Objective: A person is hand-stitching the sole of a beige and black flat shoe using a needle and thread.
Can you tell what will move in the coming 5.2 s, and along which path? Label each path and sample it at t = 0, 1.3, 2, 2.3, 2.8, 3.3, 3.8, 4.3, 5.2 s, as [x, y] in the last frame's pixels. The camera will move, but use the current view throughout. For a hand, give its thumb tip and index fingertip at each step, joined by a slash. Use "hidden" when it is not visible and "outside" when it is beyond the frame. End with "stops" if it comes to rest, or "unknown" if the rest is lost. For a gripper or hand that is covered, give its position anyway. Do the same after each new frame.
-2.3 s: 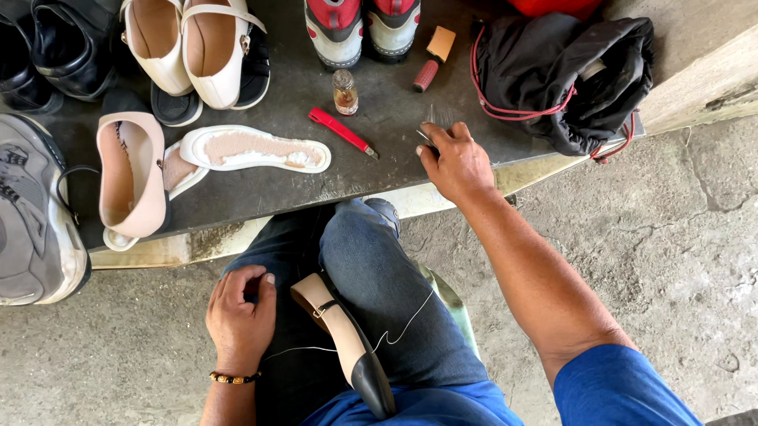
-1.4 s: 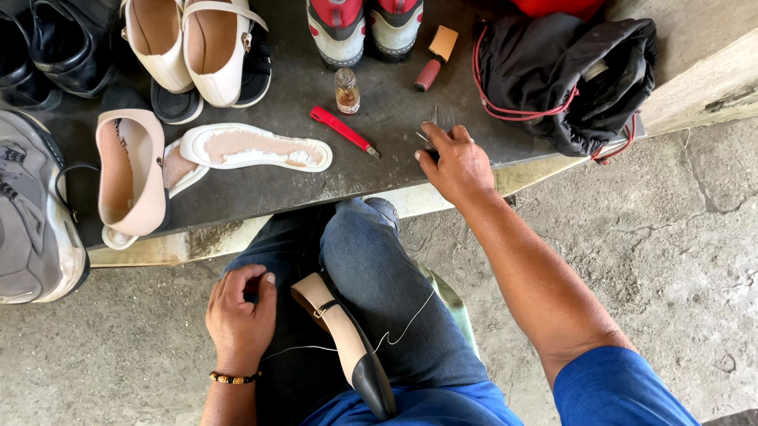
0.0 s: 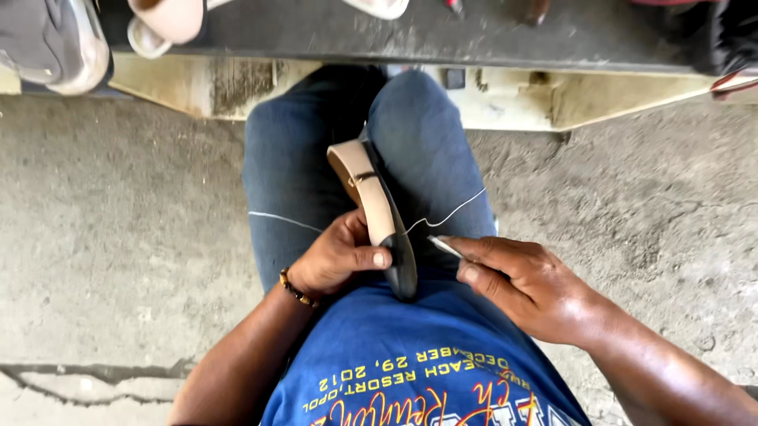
beige and black flat shoe: [378, 217] [378, 215] [391, 211] [394, 208] [394, 208] [393, 211] stops
stitching awl with metal needle: [450, 250] [433, 263] [456, 243] [469, 231] [466, 232] [458, 236] [456, 233] [456, 234] hidden
white thread: [426, 222] [426, 222] [426, 222] [368, 219] [372, 220] [438, 216] [337, 221] [382, 224] [438, 219]
left hand: [394, 262]/[395, 235] [405, 271]/[395, 254] [390, 263]/[387, 229] [321, 211]/[331, 209] [316, 221]/[331, 224] [400, 238]/[407, 240] [287, 232]/[293, 218] [369, 234]/[390, 231] [396, 245]/[411, 245]
right hand: [466, 265]/[441, 244] [458, 271]/[418, 256] [463, 250]/[441, 241] [477, 237]/[456, 230] [474, 228]/[458, 228] [463, 241]/[459, 241] [459, 236]/[461, 237] [459, 239]/[461, 239] [452, 240]/[487, 249]

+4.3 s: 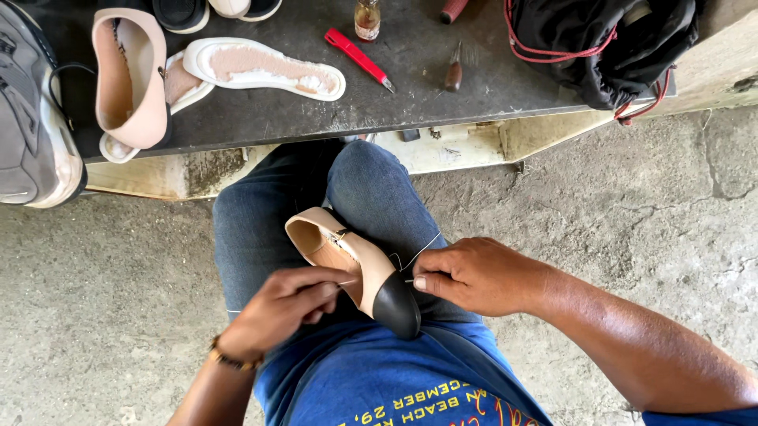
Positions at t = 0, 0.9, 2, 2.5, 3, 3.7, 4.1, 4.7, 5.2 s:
beige and black flat shoe: [355, 269] [360, 271] [353, 273] [352, 277] [348, 277] [345, 273] [350, 276] stops
stitching awl with metal needle: [417, 280] hidden [408, 276] [415, 287] [403, 287] [386, 285] [413, 299] [409, 320] [412, 317]
white thread: [348, 282] [403, 267] [387, 277] [390, 289] [386, 278] [381, 289] [395, 281] stops
left hand: [337, 293]/[357, 287] [368, 298]/[382, 296] [302, 286]/[287, 262] [358, 305]/[356, 290] [358, 305]/[355, 293] [312, 275]/[291, 295] [352, 326]/[370, 302] [363, 334]/[373, 311] [382, 330]/[374, 314]
right hand: [419, 285]/[423, 284] [412, 287]/[447, 289] [417, 278]/[405, 272] [422, 288]/[409, 285] [616, 282]/[606, 249] [375, 318]/[401, 308] [433, 320]/[406, 293] [422, 332]/[396, 309] [436, 324]/[401, 311]

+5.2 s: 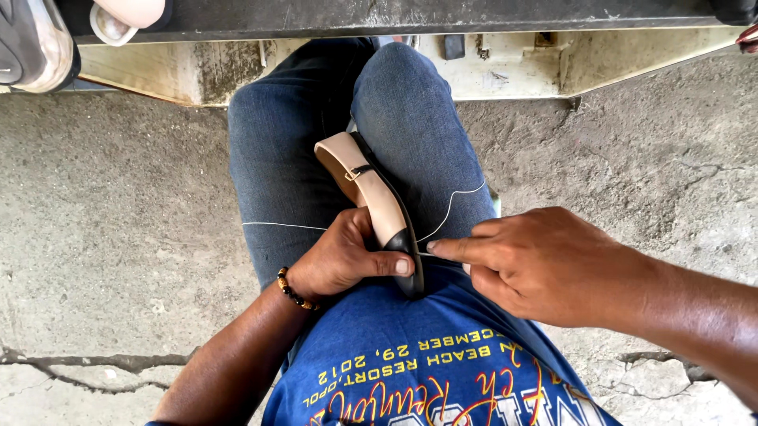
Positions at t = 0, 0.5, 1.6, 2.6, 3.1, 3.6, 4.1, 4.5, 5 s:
beige and black flat shoe: [379, 209] [373, 199] [389, 201] [395, 206] [392, 207] [392, 207] [392, 207] [385, 205] [383, 212]
stitching awl with metal needle: [443, 258] [430, 252] [475, 229] [489, 209] [484, 245] [471, 230] [454, 225] [441, 222] [477, 222]
white thread: [441, 225] [441, 225] [464, 204] [460, 214] [452, 229] [447, 227] [454, 219] [440, 226] [439, 233]
left hand: [409, 268]/[401, 249] [412, 264]/[398, 249] [370, 221]/[386, 222] [407, 229]/[411, 223] [358, 211]/[358, 202] [309, 198]/[310, 198] [294, 222]/[294, 239] [380, 231]/[378, 231] [340, 216]/[336, 200]
right hand: [471, 269]/[431, 249] [448, 257]/[414, 249] [487, 236]/[460, 223] [459, 237]/[491, 222] [484, 240]/[466, 242] [481, 231]/[462, 226] unknown

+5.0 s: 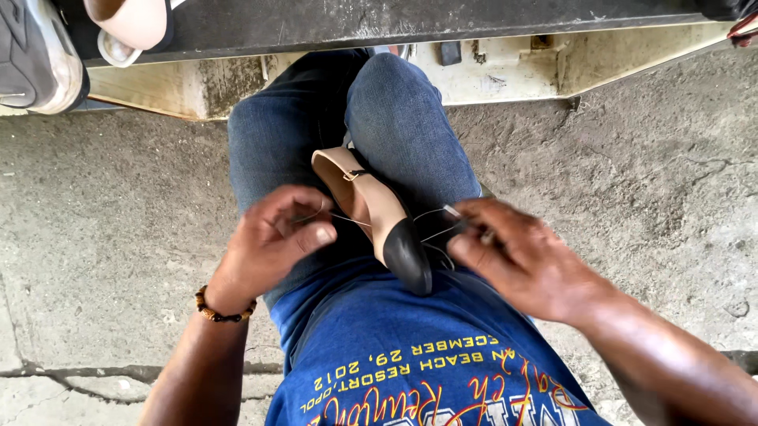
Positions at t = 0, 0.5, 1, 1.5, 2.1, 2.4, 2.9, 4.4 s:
beige and black flat shoe: [377, 218] [375, 216] [373, 216] [376, 215] [370, 213] [384, 203] stops
stitching awl with metal needle: [468, 225] [460, 262] [444, 267] [444, 269] [464, 245] [474, 233] [483, 223] [472, 234]
white thread: [429, 237] [440, 230] [440, 230] [440, 230] [440, 230] [372, 226] [347, 218] [475, 205]
left hand: [334, 223]/[331, 208] [387, 282]/[406, 253] [392, 279]/[402, 260] [413, 280]/[405, 262] [410, 272]/[404, 254] [352, 237]/[357, 218] [285, 227]/[294, 230] [396, 236]/[376, 249]
right hand: [456, 248]/[451, 235] [479, 276]/[451, 248] [461, 280]/[431, 256] [477, 285]/[437, 263] [450, 269]/[419, 257] [484, 241]/[462, 230] [491, 229]/[472, 218] [483, 238]/[498, 241]

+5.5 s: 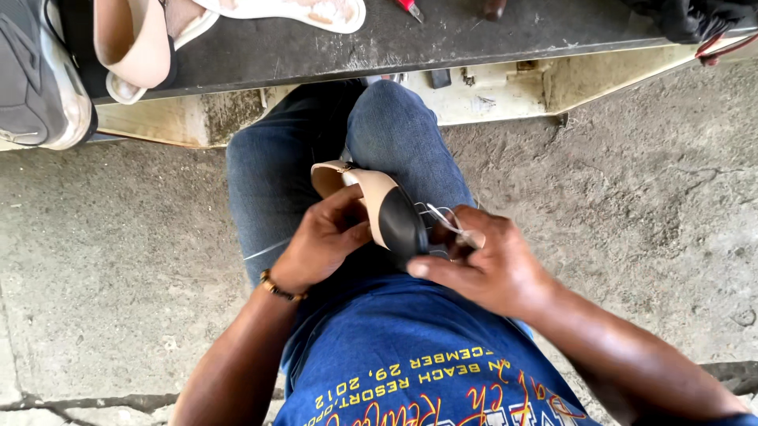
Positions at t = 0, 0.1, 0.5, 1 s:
stitching awl with metal needle: [456, 231] [448, 238] [433, 211] [441, 219]
white thread: [436, 214] [426, 216] [417, 211] [418, 218]
left hand: [371, 223]/[374, 194] [330, 216]/[333, 186] [322, 224]/[320, 193] [364, 231]/[366, 213]
right hand: [420, 266]/[439, 244] [408, 263]/[431, 244] [447, 218]/[437, 209] [456, 221]/[441, 213]

